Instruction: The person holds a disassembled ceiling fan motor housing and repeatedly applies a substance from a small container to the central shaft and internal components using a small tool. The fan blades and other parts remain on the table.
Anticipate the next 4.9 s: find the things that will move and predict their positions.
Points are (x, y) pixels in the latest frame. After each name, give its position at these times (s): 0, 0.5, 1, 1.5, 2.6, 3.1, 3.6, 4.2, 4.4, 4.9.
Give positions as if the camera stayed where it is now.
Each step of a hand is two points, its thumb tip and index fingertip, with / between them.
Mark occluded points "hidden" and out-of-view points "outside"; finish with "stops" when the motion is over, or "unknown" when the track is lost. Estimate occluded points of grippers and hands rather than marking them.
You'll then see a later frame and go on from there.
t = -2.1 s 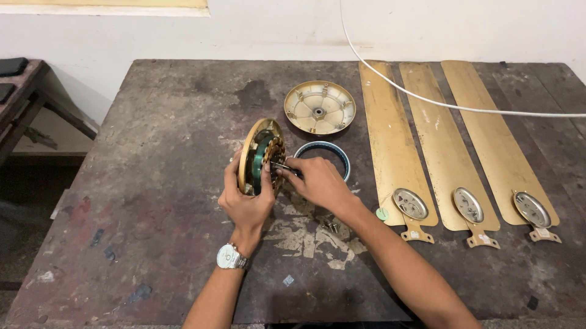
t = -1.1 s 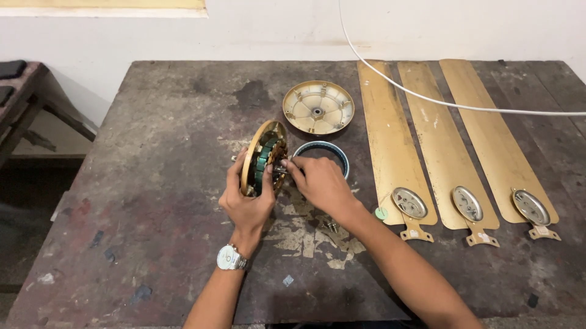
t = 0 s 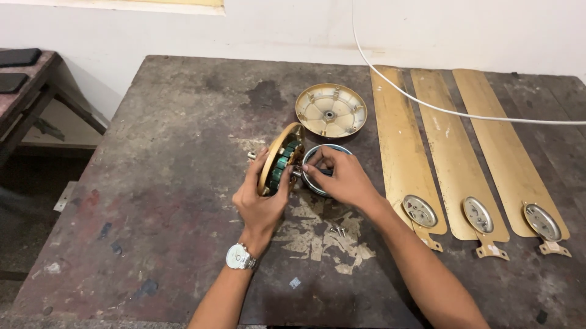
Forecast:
black-handled screwdriver: (317, 169) (310, 171) (299, 166) (294, 164) (313, 167) stops
left hand: (287, 167)/(265, 150) (283, 165)/(261, 147) (279, 162)/(258, 148) (275, 161)/(252, 148) (289, 174)/(265, 146) (286, 175)/(265, 145) (286, 173)/(264, 145) (284, 169)/(260, 145) stops
right hand: (305, 169)/(314, 167) (303, 171)/(305, 160) (298, 165)/(298, 166) (297, 168)/(299, 157) (310, 173)/(317, 158) (311, 170)/(321, 156) (314, 173)/(321, 154) (310, 175)/(314, 162) stops

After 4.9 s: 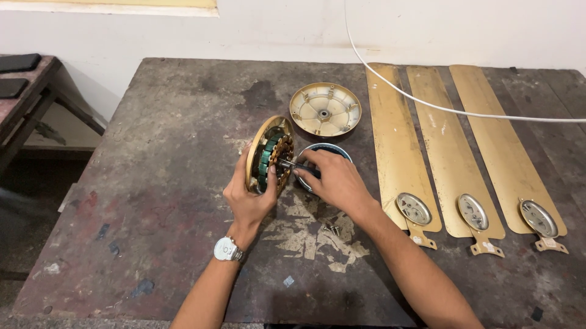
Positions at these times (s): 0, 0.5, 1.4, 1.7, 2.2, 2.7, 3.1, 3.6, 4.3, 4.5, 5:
right hand: (297, 172)/(302, 160) (301, 162)/(305, 160) (301, 162)/(304, 158) (299, 165)/(307, 155) (300, 168)/(309, 152) (300, 159)/(305, 152) (300, 161)/(307, 160) (295, 164)/(303, 161) (295, 167)/(306, 153) (297, 159)/(304, 159) (299, 157)/(305, 155)

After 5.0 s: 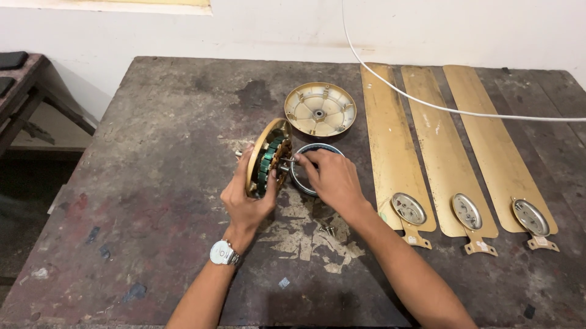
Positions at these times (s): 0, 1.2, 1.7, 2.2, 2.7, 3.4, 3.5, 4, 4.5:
right hand: (297, 158)/(302, 156) (293, 163)/(297, 157) (293, 169)/(296, 157) (293, 170)/(296, 158) (290, 164)/(292, 156) (287, 172)/(294, 156) stops

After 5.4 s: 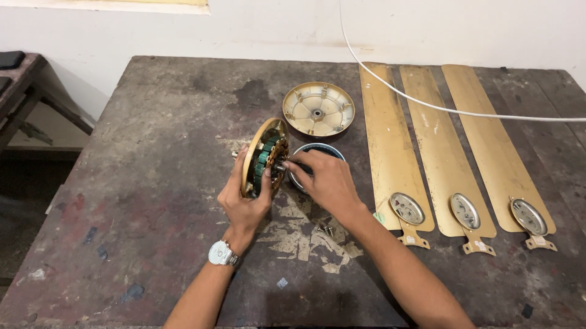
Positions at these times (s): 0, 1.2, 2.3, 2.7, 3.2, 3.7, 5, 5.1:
right hand: (288, 166)/(292, 160) (286, 163)/(291, 158) (288, 174)/(293, 161) (288, 169)/(292, 164) (292, 164)/(294, 161) (290, 168)/(292, 162) (305, 171)/(304, 152) (305, 169)/(302, 154)

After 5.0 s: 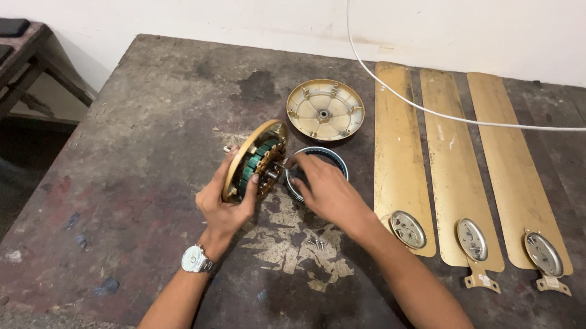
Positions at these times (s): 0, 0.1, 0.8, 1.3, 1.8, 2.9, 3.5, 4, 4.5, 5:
right hand: (292, 178)/(294, 158) (293, 176)/(293, 159) (291, 168)/(297, 161) (289, 172)/(297, 163) (281, 174)/(285, 161) (317, 209)/(328, 187) (346, 238)/(353, 223) (336, 219)/(340, 205) (308, 182)/(311, 170) (300, 186)/(301, 165)

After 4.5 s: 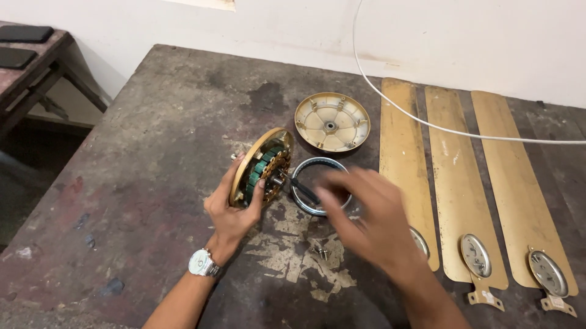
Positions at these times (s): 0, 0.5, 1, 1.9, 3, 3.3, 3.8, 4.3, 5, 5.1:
black-handled screwdriver: (301, 187) (301, 187) (302, 181) (313, 187) (305, 185) (305, 185) (303, 184) stops
right hand: (316, 196)/(319, 184) (306, 199)/(308, 178) (302, 187)/(312, 168) (317, 193)/(324, 186) (305, 189)/(316, 178) (303, 190)/(316, 176) (303, 191)/(313, 173) (302, 189)/(310, 171) (303, 185)/(313, 167) (302, 183)/(311, 170)

